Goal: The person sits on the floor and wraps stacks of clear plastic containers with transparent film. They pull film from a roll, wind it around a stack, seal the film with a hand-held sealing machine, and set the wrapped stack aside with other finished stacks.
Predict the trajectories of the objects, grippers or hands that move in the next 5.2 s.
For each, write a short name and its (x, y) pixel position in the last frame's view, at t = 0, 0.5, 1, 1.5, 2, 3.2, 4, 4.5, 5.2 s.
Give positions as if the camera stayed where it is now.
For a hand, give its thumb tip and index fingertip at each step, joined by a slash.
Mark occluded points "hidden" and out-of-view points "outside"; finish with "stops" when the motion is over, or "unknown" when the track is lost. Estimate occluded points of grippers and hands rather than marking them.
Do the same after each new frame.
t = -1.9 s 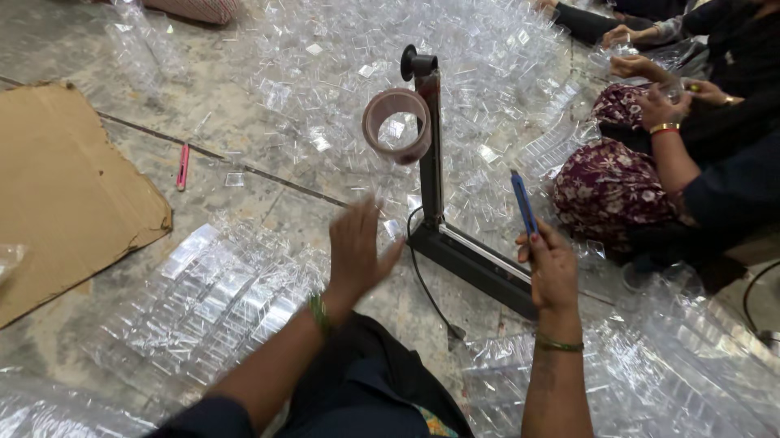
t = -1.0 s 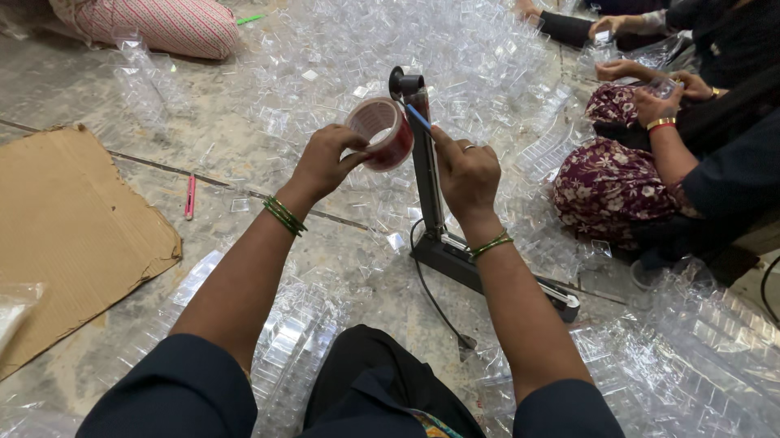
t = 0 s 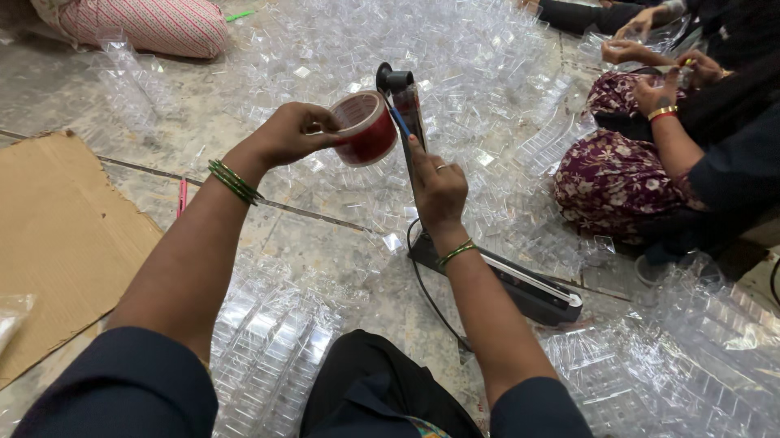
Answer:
red tape roll: (362, 128) (319, 164) (416, 360) (413, 345) (411, 344) (416, 344) (411, 341) (421, 344) (464, 356)
blue utility knife: (401, 124) (399, 232) (414, 314) stops
black heat sealing machine: (497, 277) (497, 277) (497, 277) (497, 277) (497, 277) (497, 277) (497, 277) (503, 276) (518, 306)
left hand: (339, 142)/(337, 134) (294, 179)/(299, 163) (401, 391)/(399, 376) (405, 377)/(399, 363) (406, 378)/(399, 364) (401, 372)/(397, 359) (403, 372)/(400, 358) (405, 370)/(399, 360) (423, 372)/(429, 355)
right hand: (417, 161)/(411, 134) (407, 249)/(407, 236) (437, 137)/(448, 126) (399, 88)/(416, 105) (400, 100)/(418, 100) (406, 140)/(465, 95) (400, 104)/(420, 91) (434, 260)/(455, 235) (512, 330)/(491, 310)

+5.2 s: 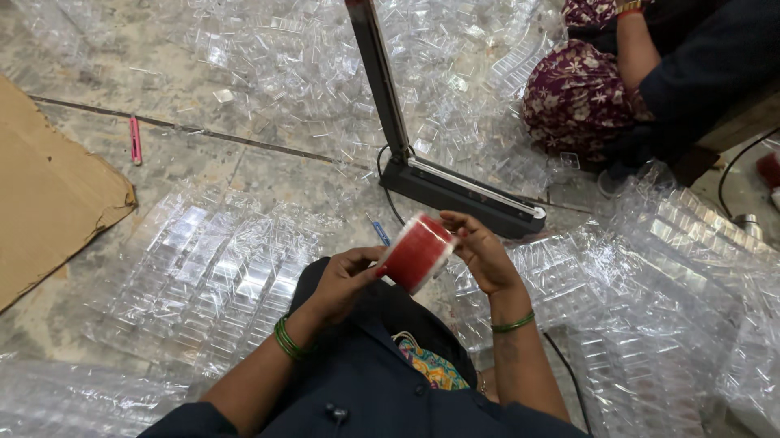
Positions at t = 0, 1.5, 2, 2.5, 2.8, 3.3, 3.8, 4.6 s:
red tape roll: (417, 252) (403, 342) (401, 350) (408, 341) (407, 343) (410, 325) (396, 351) (383, 366)
left hand: (380, 269)/(387, 255) (403, 324)/(407, 311) (400, 327)/(398, 322) (400, 331)/(417, 310) (404, 329)/(401, 314) (371, 384)/(374, 375) (378, 338)/(389, 313) (374, 345)/(372, 334)
right hand: (461, 227)/(444, 214) (435, 338)/(411, 301) (434, 342)/(405, 312) (442, 338)/(409, 293) (443, 340)/(411, 294) (427, 327)/(403, 287) (425, 343)/(394, 303) (413, 358)/(380, 325)

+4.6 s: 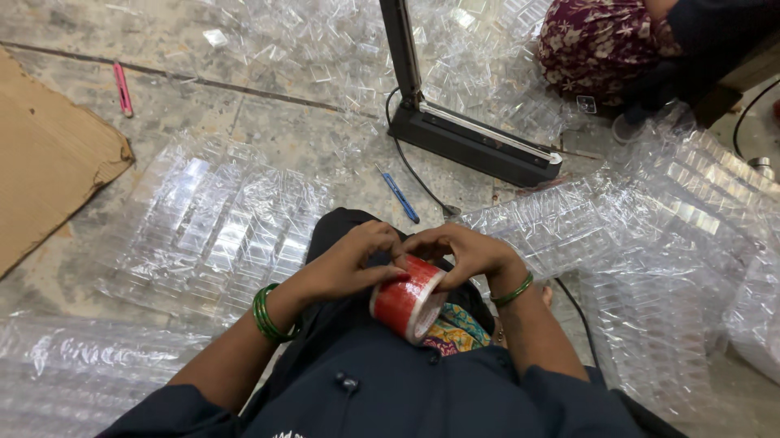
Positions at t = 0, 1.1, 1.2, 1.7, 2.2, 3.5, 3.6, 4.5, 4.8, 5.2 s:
red tape roll: (408, 298) (356, 395) (353, 405) (360, 432) (443, 420) (486, 264) (489, 244) (470, 286) (455, 283) (447, 257)
left hand: (399, 277)/(397, 267) (342, 370)/(335, 365) (337, 390)/(329, 382) outside/(335, 429) (433, 428)/(456, 401) (455, 255)/(435, 224) (446, 255)/(415, 229) (460, 298)/(470, 269) (458, 293)/(467, 267) (455, 273)/(457, 246)
right hand: (437, 290)/(401, 261) (383, 378)/(338, 337) (386, 383)/(337, 339) (395, 393)/(338, 357) (479, 383)/(427, 333) (496, 295)/(506, 235) (476, 275)/(517, 227) (503, 298)/(513, 268) (473, 275)/(476, 268) (473, 234)/(481, 232)

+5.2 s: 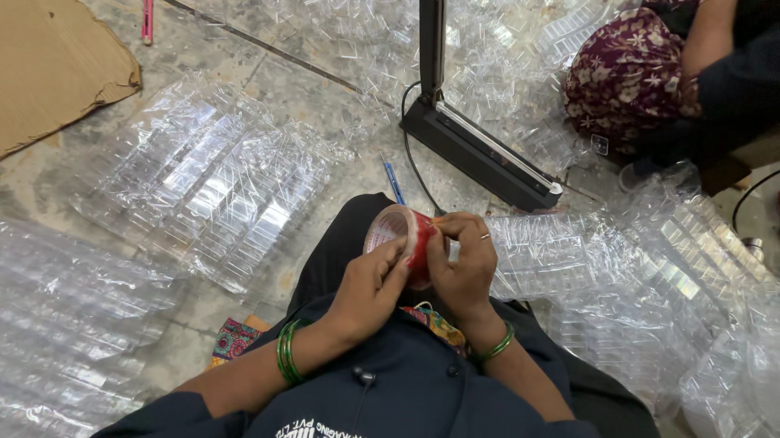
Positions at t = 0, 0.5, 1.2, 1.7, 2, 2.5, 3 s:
red tape roll: (402, 245) (401, 248) (233, 300) (219, 325) (211, 340) (198, 362) hidden
film-wrapped stack of clear containers: (539, 255) (539, 255) (539, 255) (539, 255) (514, 255) (539, 257) (612, 264)
left hand: (407, 262)/(416, 238) (402, 268)/(411, 247) (224, 291)/(229, 283) (224, 363)/(199, 365) (220, 335)/(193, 326) (252, 300)/(226, 273) (424, 197)/(403, 110)
right hand: (433, 230)/(441, 229) (435, 230)/(431, 228) (616, 237)/(606, 231) (552, 277)/(551, 285) (566, 262)/(554, 265) (576, 254)/(596, 270) (614, 283)/(683, 250)

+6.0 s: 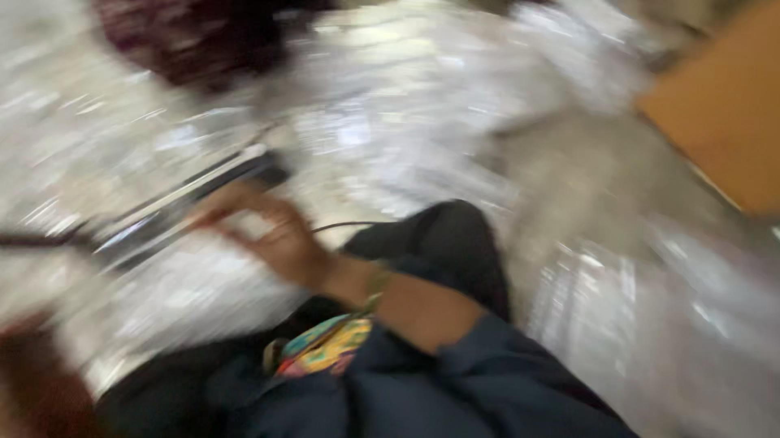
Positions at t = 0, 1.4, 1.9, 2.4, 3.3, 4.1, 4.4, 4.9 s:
black heat sealing machine: (183, 213) (183, 213) (183, 213) (176, 208) (161, 196) (145, 175) stops
film-wrapped stack of clear containers: (201, 292) (284, 293) (225, 325) (248, 306) (315, 265) (322, 214) (310, 208) (331, 182)
left hand: outside/(22, 319) (170, 332)/(168, 313) (114, 400)/(131, 400) (129, 379)/(130, 379) (208, 299)/(207, 290) (159, 174)/(162, 163) (149, 134)/(151, 131) (212, 42)/(208, 49)
right hand: (224, 234)/(214, 226) outside unknown

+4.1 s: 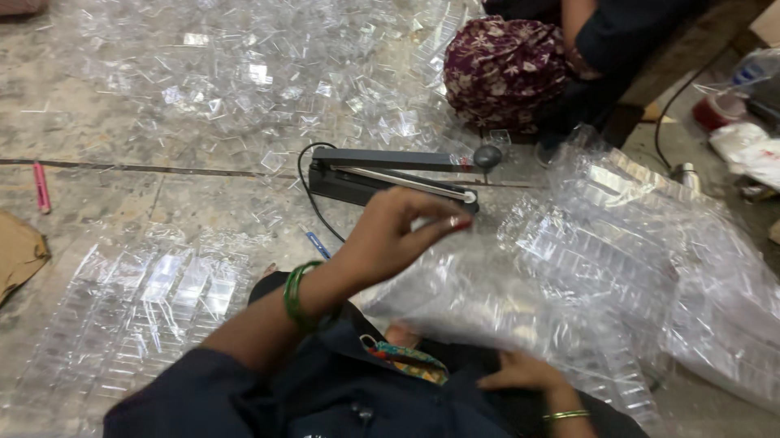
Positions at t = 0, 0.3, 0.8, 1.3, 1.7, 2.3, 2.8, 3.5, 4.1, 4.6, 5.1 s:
black heat sealing machine: (392, 180) (392, 180) (392, 180) (392, 180) (392, 180) (392, 180) (392, 180) (384, 144) (385, 141) (387, 146) (378, 155)
film-wrapped stack of clear containers: (469, 292) (466, 281) (493, 273) (475, 281) (428, 275) (404, 268) (405, 269) (405, 268) (404, 275) (399, 255) (403, 266)
left hand: (457, 225)/(464, 217) (479, 197)/(474, 189) (524, 127)/(515, 127) (478, 168)/(468, 165) (400, 159)/(386, 158) (395, 151)/(387, 149) (399, 165)/(377, 165) (392, 169)/(377, 165) (392, 172)/(381, 173) (382, 149)/(376, 147) (380, 280)/(352, 261)
right hand: (492, 387)/(496, 356) (473, 351)/(482, 341) (511, 337)/(521, 321) (502, 320)/(505, 307) (463, 304)/(453, 295) (430, 292)/(426, 285) (441, 281)/(451, 285) (480, 164)/(478, 172) (473, 174)/(483, 188) (474, 176)/(483, 188) (478, 168)/(485, 177)

